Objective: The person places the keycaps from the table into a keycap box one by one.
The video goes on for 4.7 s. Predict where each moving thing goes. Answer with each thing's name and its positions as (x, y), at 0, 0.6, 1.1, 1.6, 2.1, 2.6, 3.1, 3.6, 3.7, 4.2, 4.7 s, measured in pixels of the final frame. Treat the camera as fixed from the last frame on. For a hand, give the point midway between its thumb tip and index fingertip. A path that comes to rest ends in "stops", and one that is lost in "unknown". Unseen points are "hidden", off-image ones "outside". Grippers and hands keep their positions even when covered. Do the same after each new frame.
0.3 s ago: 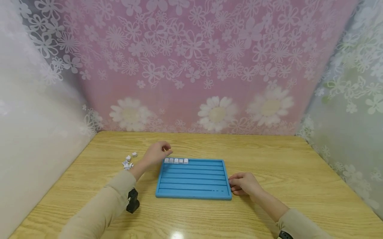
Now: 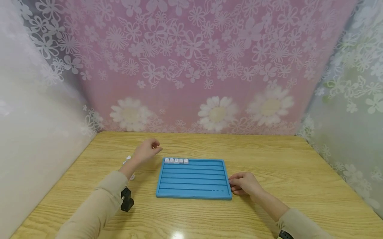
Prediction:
white keycap: (135, 154) (135, 154) (135, 154) (136, 155) (138, 153) (144, 151) (150, 150) (152, 151) (151, 150) (152, 150) (157, 149)
left hand: (165, 146) (146, 149) (142, 154) (142, 155) (145, 154) (151, 150) (157, 148) (159, 151) (158, 150) (159, 150) (163, 150)

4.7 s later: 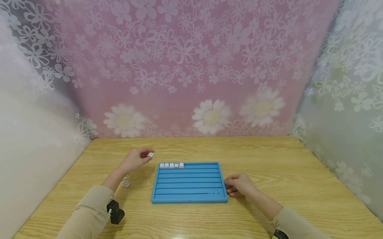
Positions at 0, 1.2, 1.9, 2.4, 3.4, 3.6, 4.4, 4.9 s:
white keycap: (151, 154) (162, 158) (171, 160) (179, 159) (185, 160) (186, 158) (188, 160) (188, 161)
left hand: (157, 154) (170, 158) (177, 160) (185, 159) (191, 159) (192, 158) (194, 160) (193, 161)

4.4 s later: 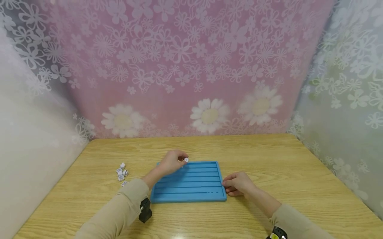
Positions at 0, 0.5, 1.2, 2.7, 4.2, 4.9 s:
left hand: (192, 159) (192, 160) (192, 162) (190, 164) (178, 153) (149, 155)

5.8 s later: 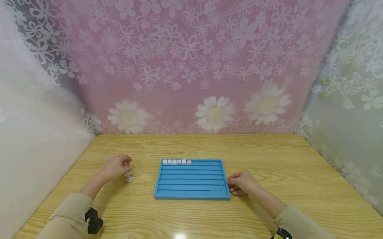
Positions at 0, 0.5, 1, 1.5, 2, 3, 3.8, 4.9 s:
white keycap: (130, 169) (130, 169) (130, 168) (132, 168) (133, 165) (144, 160) (149, 158) (154, 161)
left hand: (137, 164) (136, 167) (137, 169) (139, 168) (140, 164) (151, 159) (155, 157) (161, 161)

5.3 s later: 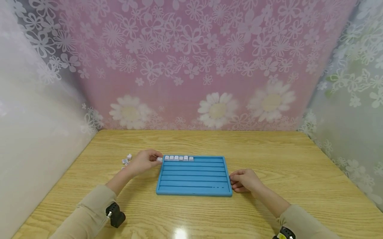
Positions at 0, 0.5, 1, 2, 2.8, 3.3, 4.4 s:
white keycap: (159, 159) (167, 162) (172, 162) (180, 160) (186, 156) (193, 156) (199, 156)
left hand: (167, 159) (174, 163) (180, 163) (186, 161) (193, 156) (199, 156) (205, 157)

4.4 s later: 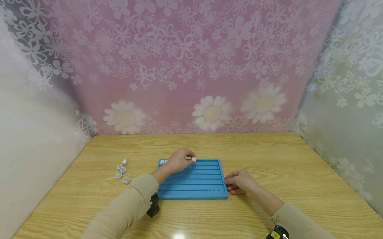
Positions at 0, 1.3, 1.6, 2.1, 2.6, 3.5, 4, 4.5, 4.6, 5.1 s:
left hand: (200, 160) (197, 162) (197, 161) (196, 160) (188, 155) (154, 155) (137, 167) (133, 179) stops

